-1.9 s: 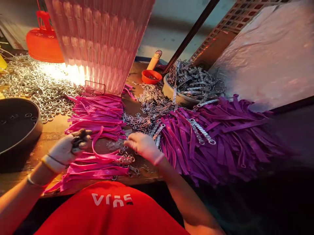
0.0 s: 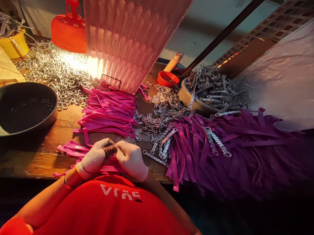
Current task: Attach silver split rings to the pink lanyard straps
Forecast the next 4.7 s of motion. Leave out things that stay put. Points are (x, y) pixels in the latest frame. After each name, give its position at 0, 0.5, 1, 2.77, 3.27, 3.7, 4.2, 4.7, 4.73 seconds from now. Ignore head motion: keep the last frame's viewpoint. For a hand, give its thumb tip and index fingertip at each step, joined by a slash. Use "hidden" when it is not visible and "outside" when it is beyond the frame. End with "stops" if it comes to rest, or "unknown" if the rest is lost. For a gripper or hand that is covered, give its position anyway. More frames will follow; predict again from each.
pink lanyard strap: hidden (102, 131) (108, 131) (104, 129) (107, 129) (111, 129) (101, 131) (102, 126) (102, 126)
silver split ring: (115, 148) (116, 136) hidden (125, 144) (121, 145) (117, 146) (112, 148) (114, 139) (114, 140)
left hand: (118, 148)/(113, 152) (101, 137)/(102, 139) (102, 119)/(102, 122) (123, 141)/(127, 140) unknown
right hand: (117, 148)/(114, 152) (117, 137)/(117, 137) (112, 120)/(113, 121) (123, 151)/(122, 150) unknown

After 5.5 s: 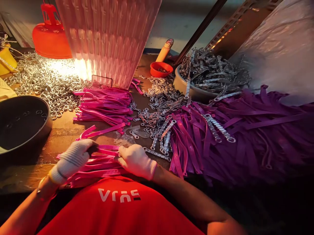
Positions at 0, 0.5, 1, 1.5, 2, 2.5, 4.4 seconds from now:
pink lanyard strap: (104, 150) (112, 155) hidden hidden hidden hidden hidden
pink lanyard strap: hidden hidden hidden hidden (102, 132) (95, 134) (107, 148)
silver split ring: hidden (128, 132) (106, 149) (113, 146) (114, 152) (132, 134) (127, 149)
right hand: (115, 158)/(122, 154) (131, 134)/(129, 133) (113, 151)/(106, 149) (115, 145)/(113, 142) (116, 152)/(120, 156) (135, 135)/(131, 133) (133, 137)/(138, 134)

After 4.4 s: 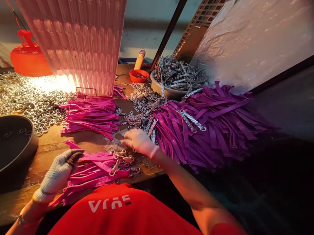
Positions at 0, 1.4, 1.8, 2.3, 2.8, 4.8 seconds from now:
pink lanyard strap: hidden hidden (95, 129) (95, 129) (84, 127) (97, 154)
silver split ring: hidden (101, 158) (102, 160) (111, 143) (113, 143) (113, 153)
right hand: (121, 142)/(127, 139) (104, 155)/(98, 147) (105, 158)/(107, 164) (112, 147)/(111, 152) (114, 146)/(112, 142) (113, 162)/(119, 156)

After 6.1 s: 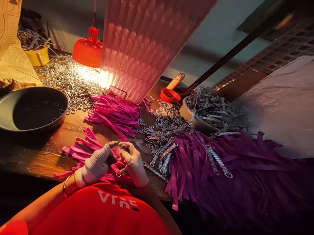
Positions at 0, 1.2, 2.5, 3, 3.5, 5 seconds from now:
left hand: (112, 158)/(117, 144) (118, 149)/(112, 155) (127, 141)/(129, 139) unknown
right hand: (122, 149)/(121, 145) (119, 155)/(120, 159) (129, 145)/(124, 137) unknown

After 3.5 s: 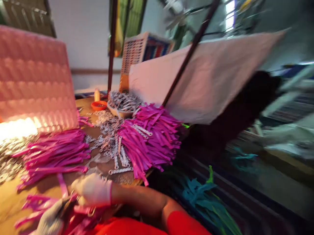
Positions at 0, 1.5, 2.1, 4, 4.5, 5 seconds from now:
pink lanyard strap: hidden hidden hidden (52, 215) (43, 232) (62, 217)
left hand: (76, 205)/(75, 202) (68, 204)/(69, 215) (78, 204)/(77, 216) (83, 223)/(76, 230) outside outside/(44, 229)
right hand: (74, 209)/(78, 193) (86, 183)/(80, 179) (79, 212)/(87, 213) unknown

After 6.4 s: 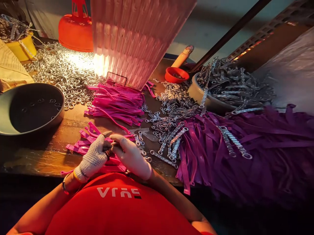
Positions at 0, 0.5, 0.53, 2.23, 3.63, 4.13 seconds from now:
pink lanyard strap: (112, 118) (112, 118) (112, 118) (114, 124) hidden hidden
silver split ring: (111, 143) (121, 151) (121, 150) (121, 142) hidden hidden
left hand: (115, 150)/(112, 134) (124, 146)/(121, 138) (124, 146)/(120, 138) (126, 148)/(121, 152) (117, 135)/(120, 129) (120, 142)/(116, 131)
right hand: (115, 148)/(110, 138) (124, 150)/(120, 148) (124, 150)/(121, 149) (125, 145)/(122, 141) (147, 121)/(144, 121) (122, 141)/(120, 135)

